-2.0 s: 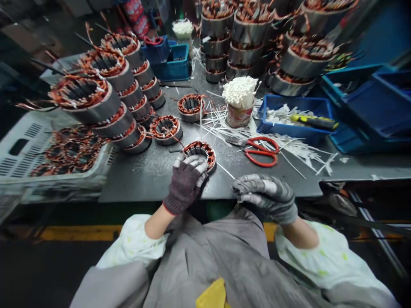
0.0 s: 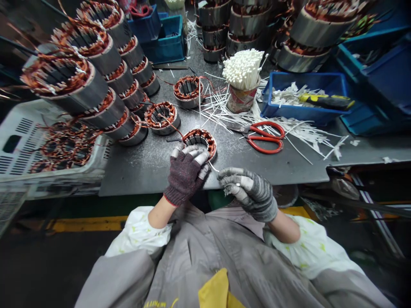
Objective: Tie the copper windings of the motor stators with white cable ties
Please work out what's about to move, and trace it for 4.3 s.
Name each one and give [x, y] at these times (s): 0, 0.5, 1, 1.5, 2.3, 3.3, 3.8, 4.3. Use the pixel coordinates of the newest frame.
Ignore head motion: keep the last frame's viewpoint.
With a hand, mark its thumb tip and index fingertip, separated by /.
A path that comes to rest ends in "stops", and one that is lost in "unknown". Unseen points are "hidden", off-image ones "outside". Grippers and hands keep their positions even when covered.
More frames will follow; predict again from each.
white cable tie: [227, 177] [237, 180] [236, 170] [236, 171] [240, 176] [315, 110] [335, 159] [371, 243]
yellow and black utility knife: [327, 101] [327, 101] [327, 101] [327, 101] [327, 101] [321, 99] [318, 99] [300, 177]
right hand: [231, 187]/[222, 187] [223, 172]/[223, 173] [213, 164]/[218, 171] [210, 163]/[217, 172] [215, 162]/[222, 171] [300, 95]/[298, 99] [315, 101]/[314, 100] [299, 189]/[288, 176]

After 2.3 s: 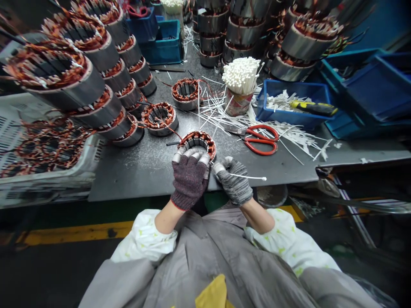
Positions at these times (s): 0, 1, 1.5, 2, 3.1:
white cable tie: [241, 176] [306, 115] [326, 158] [362, 233] [321, 222]
yellow and black utility knife: [313, 108] [307, 107] [305, 106] [294, 176] [287, 172]
right hand: [216, 163]/[223, 171] [293, 100]/[290, 104] [304, 107]/[303, 106] [296, 187]/[286, 175] [284, 176]/[278, 171]

